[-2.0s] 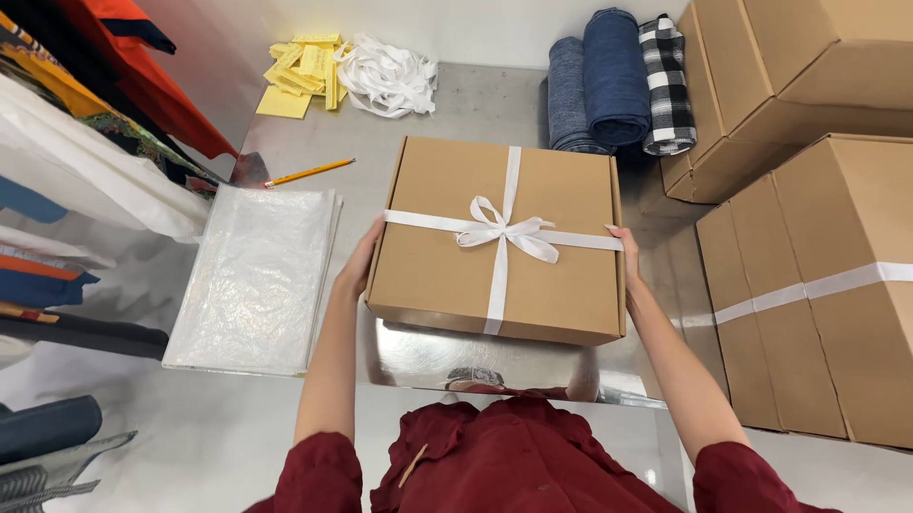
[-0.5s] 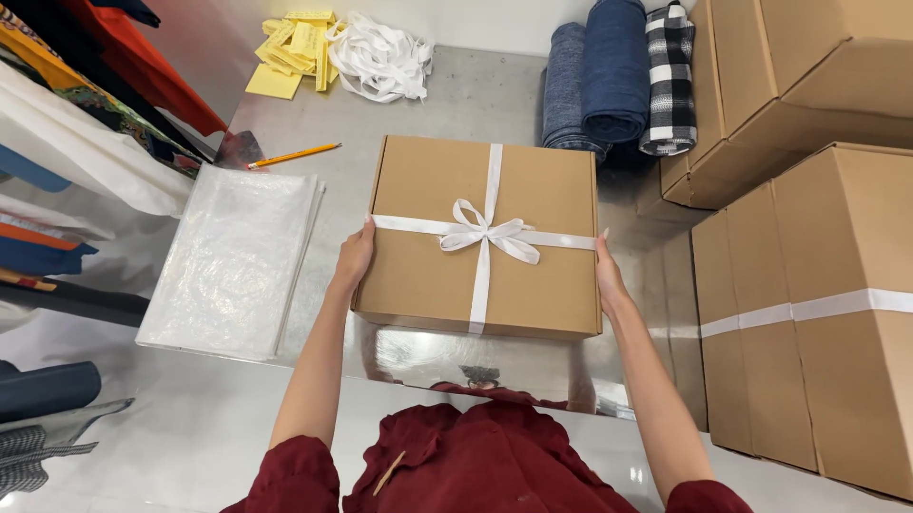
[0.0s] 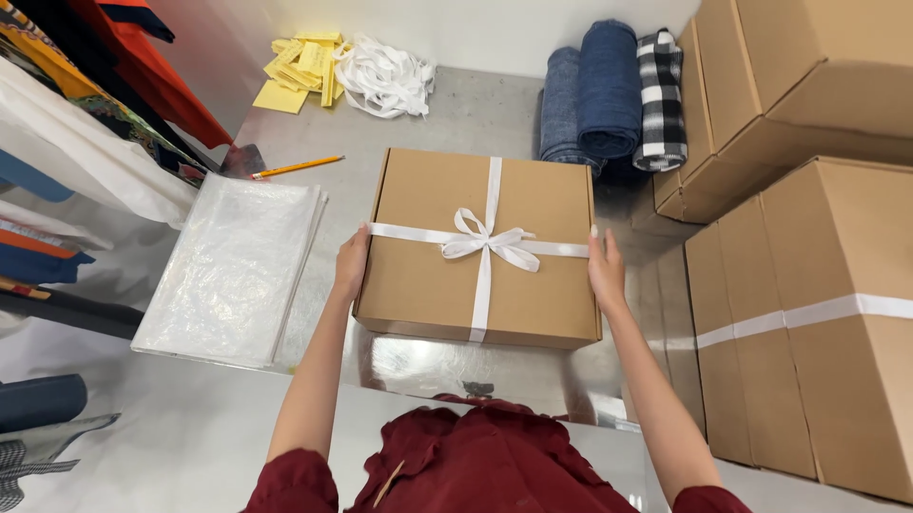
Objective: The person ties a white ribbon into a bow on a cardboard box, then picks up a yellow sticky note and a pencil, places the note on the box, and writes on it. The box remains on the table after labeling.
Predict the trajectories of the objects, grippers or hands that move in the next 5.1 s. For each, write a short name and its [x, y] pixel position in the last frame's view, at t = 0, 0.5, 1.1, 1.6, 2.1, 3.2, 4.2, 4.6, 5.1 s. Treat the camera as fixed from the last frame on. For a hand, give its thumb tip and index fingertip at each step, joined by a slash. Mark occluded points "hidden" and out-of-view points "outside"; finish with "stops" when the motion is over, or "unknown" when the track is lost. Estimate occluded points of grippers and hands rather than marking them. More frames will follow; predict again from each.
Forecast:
cardboard box with white ribbon bow: [484, 245] [504, 249] stops
yellow pencil: [298, 167] [298, 167] [298, 167] [291, 171] [310, 169] [347, 99] [348, 115] [338, 112] [352, 128]
curled yellow sticky note with writing: hidden hidden hidden hidden hidden hidden [312, 55] [310, 47] [302, 106]
left hand: [368, 220]/[369, 232] [270, 206]/[293, 203] [154, 162]/[187, 166] [146, 150]/[177, 153] [181, 145]/[208, 150] [301, 88]/[306, 92] [314, 77]/[297, 51] [306, 63]/[306, 56] [286, 112]/[283, 115]
right hand: [593, 234]/[608, 230] [472, 152]/[466, 143] [325, 197]/[324, 166] [318, 171]/[305, 153] [339, 179]/[336, 173] [330, 107]/[329, 105] [329, 106]/[327, 104] [325, 94]/[319, 98] [344, 107]/[339, 121]

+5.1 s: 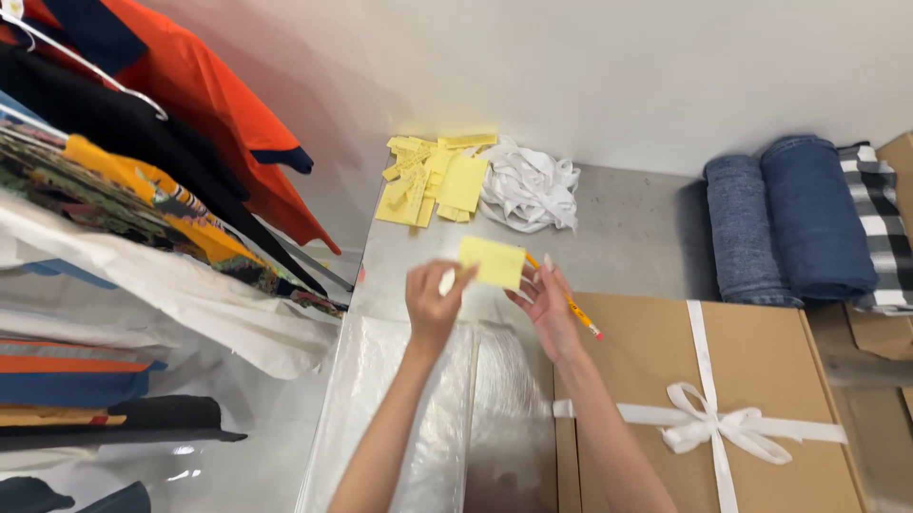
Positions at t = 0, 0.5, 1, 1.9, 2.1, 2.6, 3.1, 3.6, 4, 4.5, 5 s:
yellow pencil: [564, 296] [616, 380] [773, 449] [548, 351] [527, 327] [478, 320] [504, 302] [520, 276] [541, 254] [535, 254] [533, 269]
curled yellow sticky note with writing: [491, 262] [539, 363] [674, 423] [489, 353] [463, 348] [441, 337] [460, 292] [460, 245] [457, 232] stops
flat yellow sticky note: [462, 182] [462, 182] [462, 182] [462, 182] [462, 182] [462, 182] [462, 182] [462, 182] [462, 182] [467, 177] [451, 147]
left hand: [471, 269]/[470, 274] [507, 378]/[509, 359] [643, 411]/[639, 401] [480, 341]/[491, 332] [441, 314]/[450, 309] [420, 271]/[434, 273] [418, 270]/[419, 272] [452, 262]/[449, 250] [430, 231]/[436, 221] [439, 192]/[442, 187] [430, 168]/[426, 166]
right hand: [546, 264]/[538, 280] [563, 345]/[601, 361] [693, 404]/[723, 415] [501, 348]/[531, 343] [485, 315]/[510, 316] [454, 342]/[471, 323] [475, 304]/[494, 299] [504, 253]/[501, 263] [529, 231]/[510, 257] [526, 233]/[504, 254] [524, 246]/[501, 266]

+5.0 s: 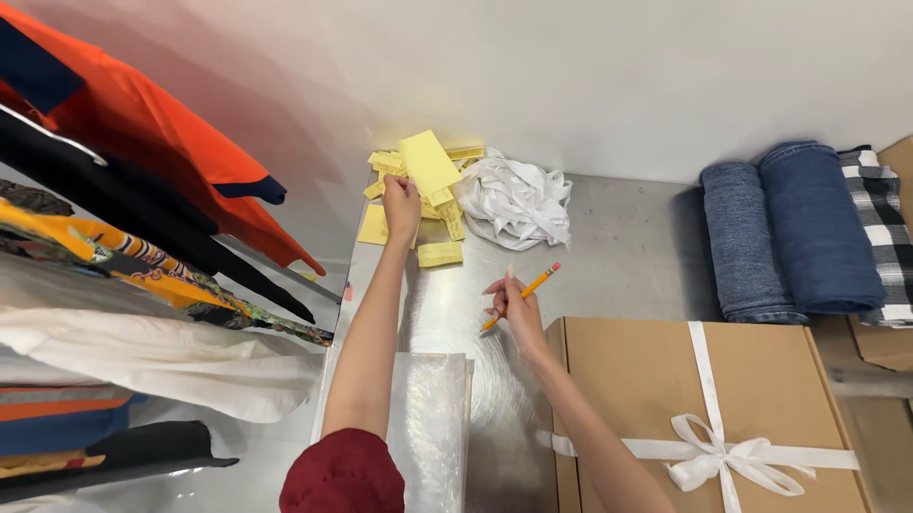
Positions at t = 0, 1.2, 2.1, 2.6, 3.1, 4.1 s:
yellow pencil: [521, 298] [473, 275] [684, 352] outside [883, 428] [841, 371]
flat yellow sticky note: [429, 162] [417, 267] [631, 437] [766, 461] [797, 426] [762, 380]
left hand: [408, 184]/[404, 183] [443, 277]/[456, 273] [587, 392]/[583, 373] [718, 420]/[713, 407] [752, 382]/[747, 370] [746, 389]/[742, 359]
right hand: [510, 272]/[487, 294] [444, 276]/[443, 269] [689, 376]/[686, 382] outside/[893, 418] [832, 418]/[874, 400] [847, 340]/[786, 321]

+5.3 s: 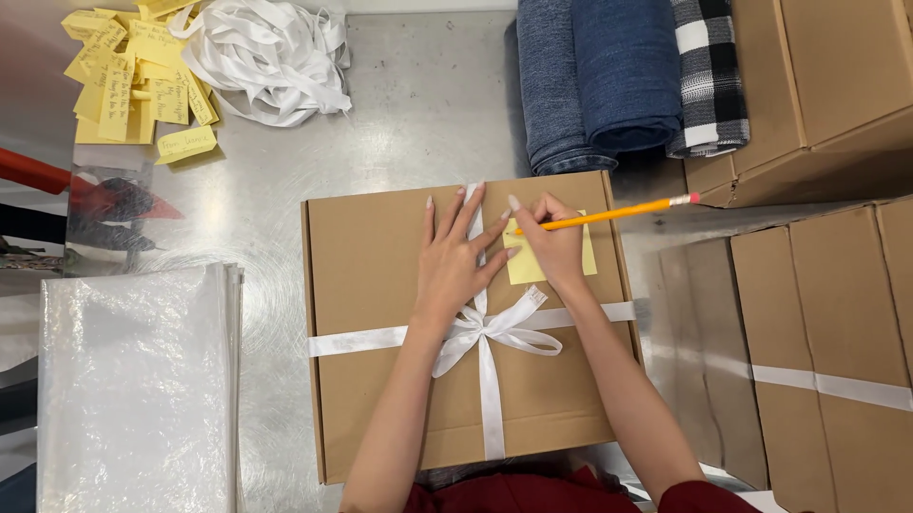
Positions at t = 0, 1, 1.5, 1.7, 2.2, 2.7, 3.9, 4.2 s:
yellow pencil: [603, 215] [590, 220] [593, 218] [590, 220] [592, 218] [595, 219] [600, 215] [633, 212]
right hand: [515, 205]/[533, 228] [512, 214]/[527, 236] [518, 219]/[530, 236] [516, 220]/[528, 237] [517, 223]/[529, 239] [519, 219]/[533, 238] [526, 218]/[542, 236] [555, 192]/[565, 218]

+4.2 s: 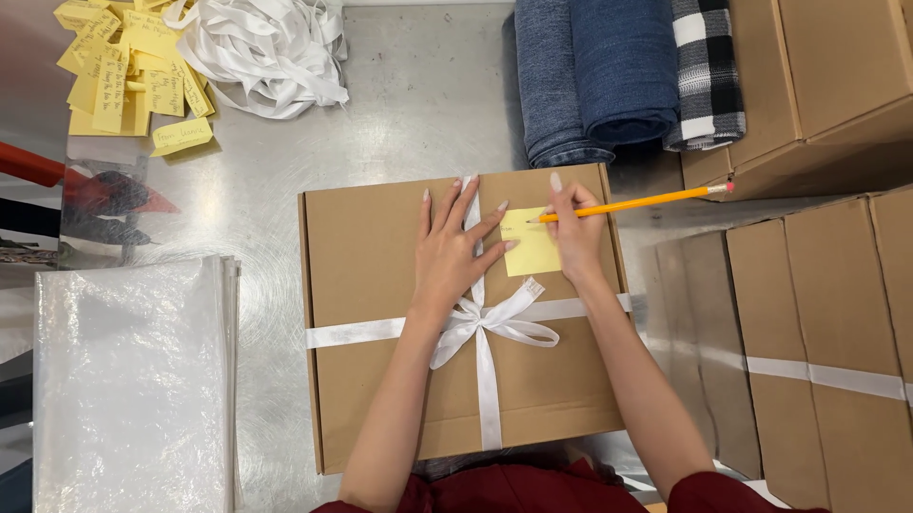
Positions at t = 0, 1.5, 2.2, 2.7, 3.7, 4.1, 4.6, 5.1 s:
yellow pencil: [631, 204] [616, 244] [610, 224] stops
right hand: [552, 184]/[562, 210] [527, 205]/[545, 217] [531, 207]/[544, 232] [530, 207]/[543, 231] [532, 207]/[545, 231] [529, 208]/[541, 231] [527, 208]/[540, 232] [534, 211]/[546, 232]

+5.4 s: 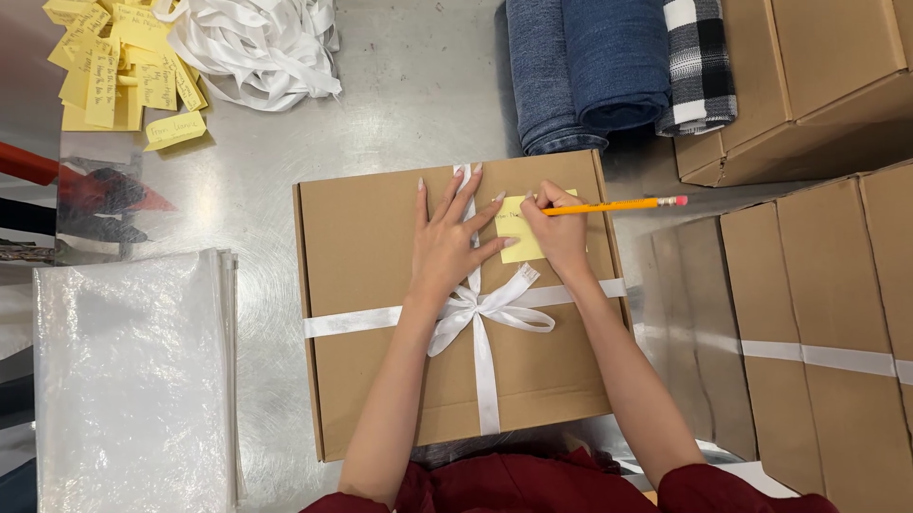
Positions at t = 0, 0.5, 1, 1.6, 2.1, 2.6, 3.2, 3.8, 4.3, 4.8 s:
yellow pencil: [605, 207] [605, 210] [605, 214] [613, 211] [618, 208] [623, 206] [627, 208] [629, 207] [635, 206] [651, 203]
right hand: [531, 196]/[542, 218] [532, 196]/[543, 217] [536, 197]/[546, 217] [540, 198]/[549, 219] [542, 201]/[553, 217] [546, 196]/[556, 216] [551, 195]/[560, 215] [552, 199]/[563, 217] [556, 198]/[565, 216] [563, 187]/[578, 208]

